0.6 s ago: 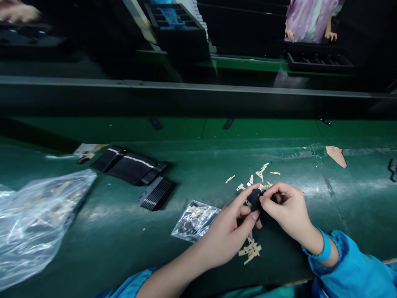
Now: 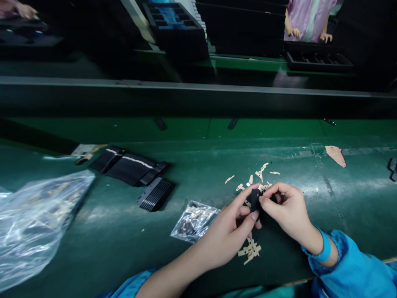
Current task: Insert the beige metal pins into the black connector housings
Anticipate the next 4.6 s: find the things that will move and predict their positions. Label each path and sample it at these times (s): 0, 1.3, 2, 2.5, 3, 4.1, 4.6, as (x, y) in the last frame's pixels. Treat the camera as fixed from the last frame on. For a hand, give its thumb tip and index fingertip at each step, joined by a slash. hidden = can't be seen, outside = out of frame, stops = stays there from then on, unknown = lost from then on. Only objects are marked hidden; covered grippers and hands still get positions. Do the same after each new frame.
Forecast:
right hand: (263, 200)/(263, 202) (262, 205)/(263, 200) (265, 198)/(267, 209) (266, 199)/(268, 211) (266, 196)/(268, 206) (261, 202)/(260, 206) (259, 200)/(263, 204)

